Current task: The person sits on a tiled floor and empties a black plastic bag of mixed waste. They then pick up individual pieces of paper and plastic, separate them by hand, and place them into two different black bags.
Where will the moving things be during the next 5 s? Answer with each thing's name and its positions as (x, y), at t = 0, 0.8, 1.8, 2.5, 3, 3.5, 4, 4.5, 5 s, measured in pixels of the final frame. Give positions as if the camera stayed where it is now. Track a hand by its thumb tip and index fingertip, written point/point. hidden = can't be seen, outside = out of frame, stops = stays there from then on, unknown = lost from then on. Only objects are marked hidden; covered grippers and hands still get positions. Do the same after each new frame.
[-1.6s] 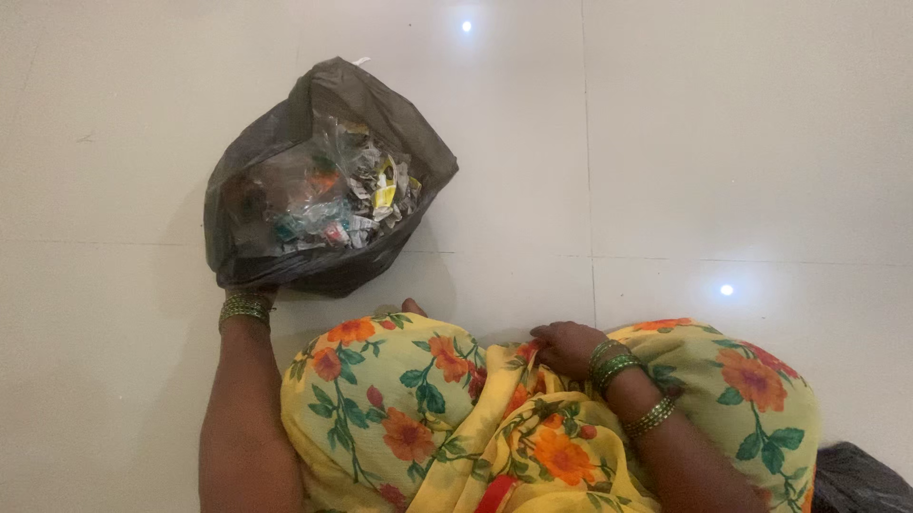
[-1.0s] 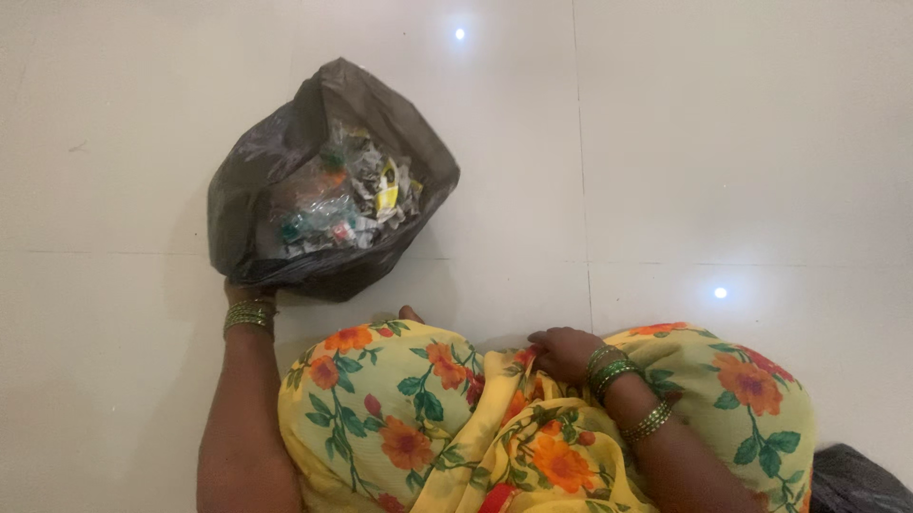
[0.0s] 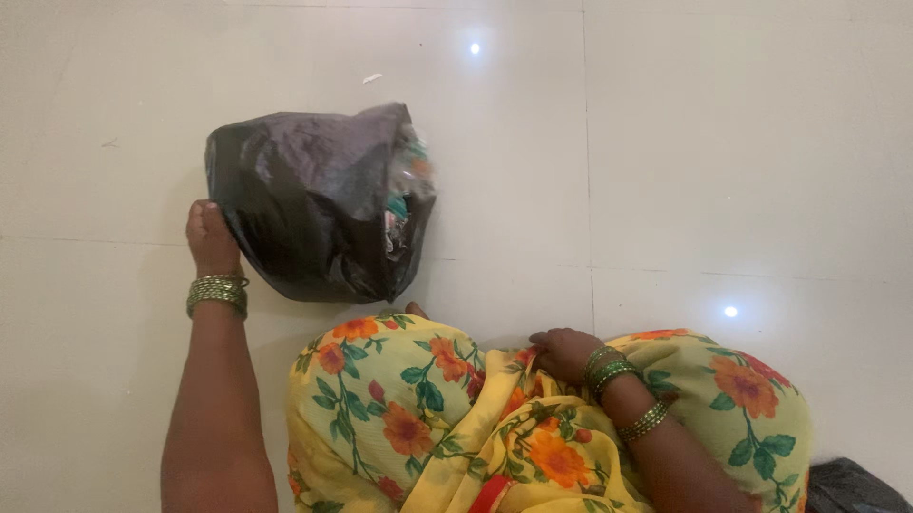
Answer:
black plastic bag: (320, 204) (364, 197) (420, 204) (428, 209) (413, 197) (422, 199) (400, 189) (384, 186) (384, 186)
pile of paper and plastic scraps: (407, 192) (465, 192) hidden hidden hidden hidden hidden hidden hidden
left hand: (210, 208)/(224, 217) (280, 167)/(287, 180) (479, 217)/(465, 212) (431, 186)/(426, 183) (370, 193)/(327, 172) (361, 175)/(352, 168) (320, 147)/(319, 135) (309, 137)/(312, 128) (312, 143)/(310, 124)
right hand: (536, 360)/(534, 342) (535, 360)/(534, 343) (543, 362)/(540, 344) (548, 357)/(547, 334) (521, 215)/(534, 180) (504, 204)/(510, 148) (492, 193)/(481, 162) (453, 211)/(461, 169) (481, 252)/(491, 186)

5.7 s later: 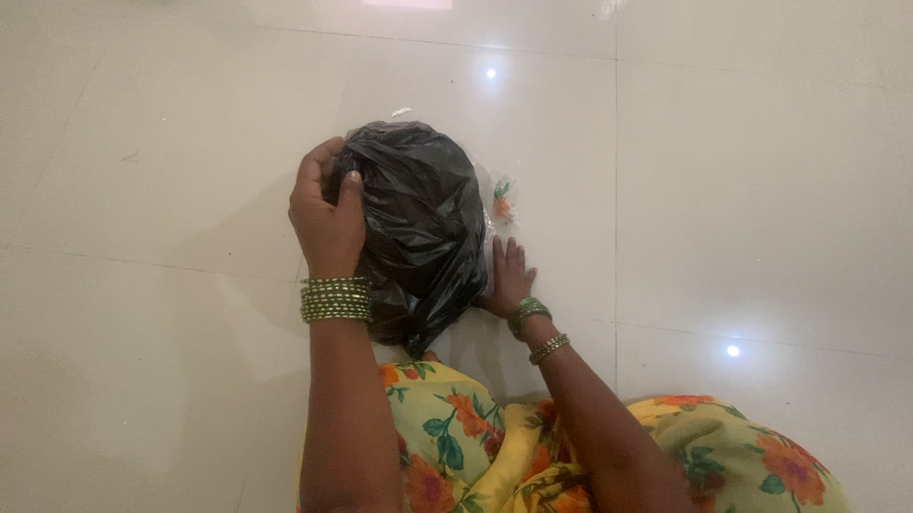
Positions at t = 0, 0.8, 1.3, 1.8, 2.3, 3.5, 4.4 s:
black plastic bag: (417, 232) (426, 237) (415, 238) (424, 239) (420, 231) (428, 230) (460, 243)
left hand: (354, 174)/(341, 142) (408, 187)/(409, 168) (325, 229)/(329, 249) (338, 263)/(355, 275) (323, 262)/(344, 270) (344, 252)/(361, 260) (357, 231)/(365, 248)
right hand: (469, 296)/(499, 238) (435, 214)/(437, 166) (413, 218)/(400, 171) (424, 163)/(414, 148) (419, 145)/(404, 130) (485, 207)/(479, 193) (592, 282)/(587, 270)

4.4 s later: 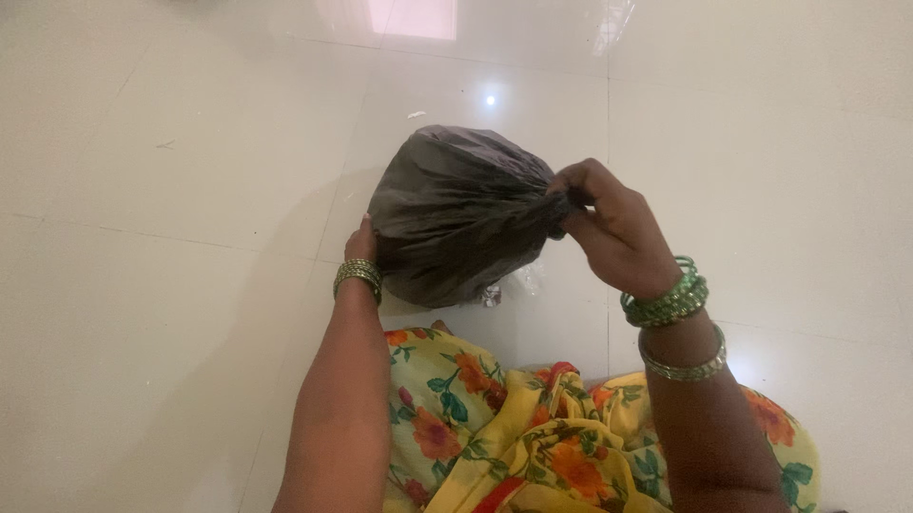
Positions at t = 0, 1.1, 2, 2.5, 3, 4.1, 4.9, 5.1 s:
black plastic bag: (456, 211) (515, 201) (644, 180) (714, 195) (683, 240) (705, 256) (675, 259) (646, 263)
left hand: (365, 211)/(371, 230) (366, 214)/(367, 227) (360, 218)/(344, 227) (357, 215)/(332, 229) (355, 220)/(336, 233) (567, 299)/(546, 256) (588, 261)/(589, 284) (593, 275)/(600, 281)
right hand: (559, 207)/(554, 195) (694, 195)/(701, 186) outside/(894, 198) outside outside (612, 280)/(622, 262) (691, 261)/(686, 268) (721, 252)/(698, 250)

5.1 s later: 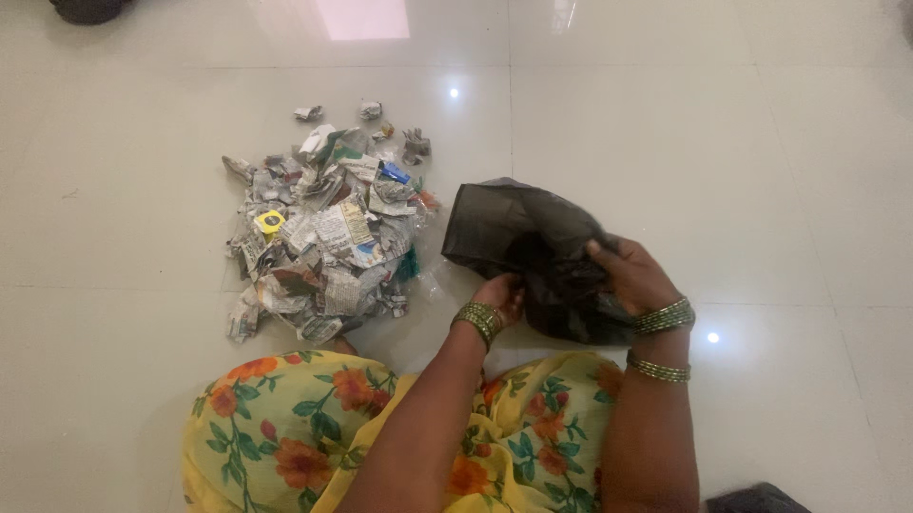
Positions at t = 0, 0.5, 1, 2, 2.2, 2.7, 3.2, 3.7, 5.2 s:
black plastic bag: (549, 256) (572, 222) (586, 248) (583, 270) (587, 268) (596, 287) (602, 279) (572, 270) (552, 270)
left hand: (513, 272)/(522, 277) (456, 242)/(472, 230) (547, 254)/(564, 275) (463, 228)/(481, 229) (458, 232)/(472, 234) (471, 233)/(485, 225) (514, 300)/(518, 296) (511, 286)/(507, 267) (522, 273)/(515, 266)
right hand: (593, 242)/(579, 241) (702, 231)/(685, 215) (593, 250)/(673, 171) (728, 214)/(680, 228) (755, 214)/(712, 232) (576, 276)/(599, 221) (635, 215)/(631, 213) (636, 220)/(625, 224) (585, 236)/(584, 242)

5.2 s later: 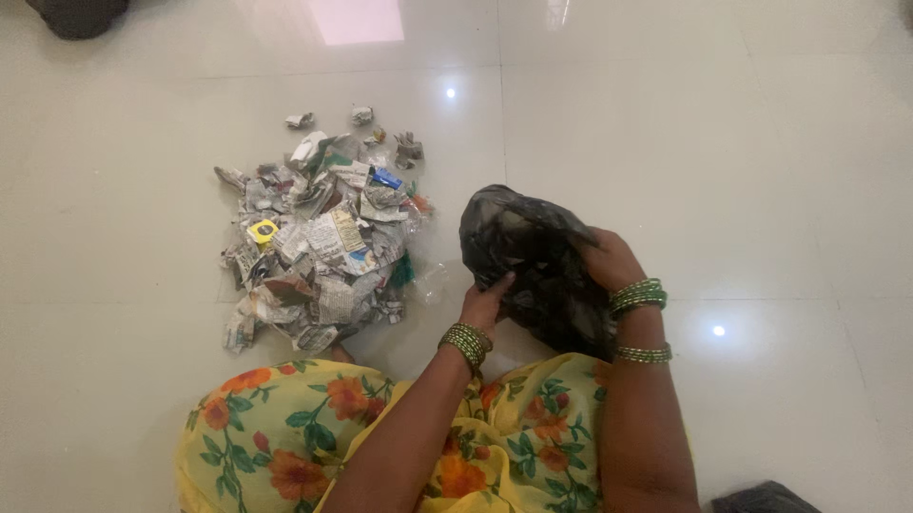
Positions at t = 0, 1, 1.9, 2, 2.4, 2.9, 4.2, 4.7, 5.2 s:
black plastic bag: (542, 268) (553, 296) (557, 269) (571, 262) (569, 255) (572, 232) (537, 188) (509, 196) (509, 196)
left hand: (511, 273)/(506, 266) (453, 259)/(437, 244) (529, 356)/(525, 335) (528, 354)/(526, 331) (524, 353)/(532, 318) (472, 424)/(484, 389) (483, 408)/(493, 381) (491, 414)/(495, 381) (490, 411)/(498, 385)
right hand: (573, 232)/(573, 239) (611, 295)/(642, 221) (526, 274)/(552, 219) (538, 257)/(574, 207) (505, 281)/(536, 232) (521, 267)/(542, 233) (508, 240)/(514, 208) (526, 204)/(523, 191) (505, 451)/(516, 404)

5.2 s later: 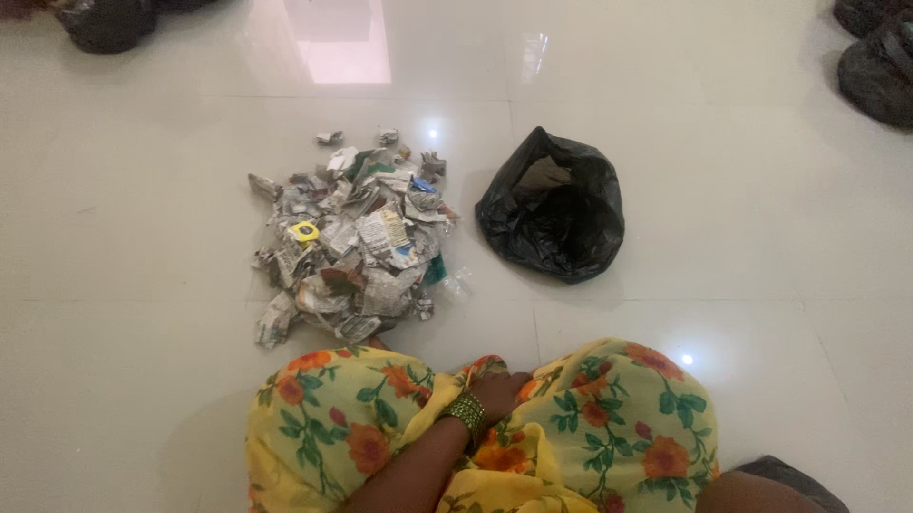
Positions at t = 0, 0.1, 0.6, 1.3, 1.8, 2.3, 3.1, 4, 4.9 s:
black plastic bag: (782, 477) (782, 477) (782, 477) (782, 477) (794, 507) (823, 392) (691, 382) (738, 314) (677, 271)
left hand: (526, 397)/(529, 376) (528, 396)/(530, 376) (535, 398)/(530, 373) (528, 391)/(527, 366) (524, 393)/(522, 366) (582, 374)/(581, 357) (569, 359)/(582, 352) (567, 302)/(574, 304) (560, 377)/(542, 366)
right hand: (582, 409)/(589, 368) (582, 429)/(592, 383) (664, 422)/(704, 364) outside/(911, 487) (840, 475)/(856, 486) (684, 460)/(697, 409) (732, 416)/(843, 391) (900, 286)/(844, 285) (665, 297)/(666, 286)

